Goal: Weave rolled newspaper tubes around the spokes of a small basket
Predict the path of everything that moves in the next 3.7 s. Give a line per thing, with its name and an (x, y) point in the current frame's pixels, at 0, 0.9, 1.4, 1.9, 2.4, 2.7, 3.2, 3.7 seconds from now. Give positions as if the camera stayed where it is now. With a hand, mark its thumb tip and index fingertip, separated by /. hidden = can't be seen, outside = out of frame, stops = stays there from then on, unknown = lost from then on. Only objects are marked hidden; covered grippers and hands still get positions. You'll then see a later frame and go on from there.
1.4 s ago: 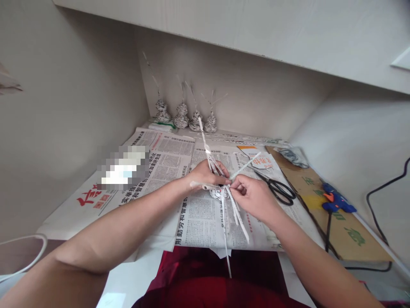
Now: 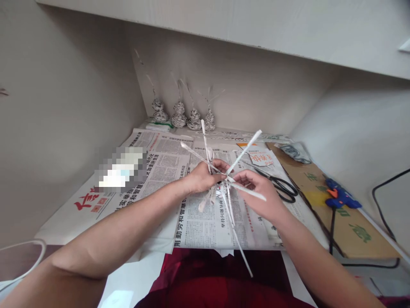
right hand: (234, 183)/(233, 182) (233, 172)/(233, 176) (234, 170)/(236, 171) (239, 164)/(238, 166) (239, 165)/(241, 169) (232, 178)/(235, 189) (234, 187)/(233, 189) (228, 180)/(235, 188)

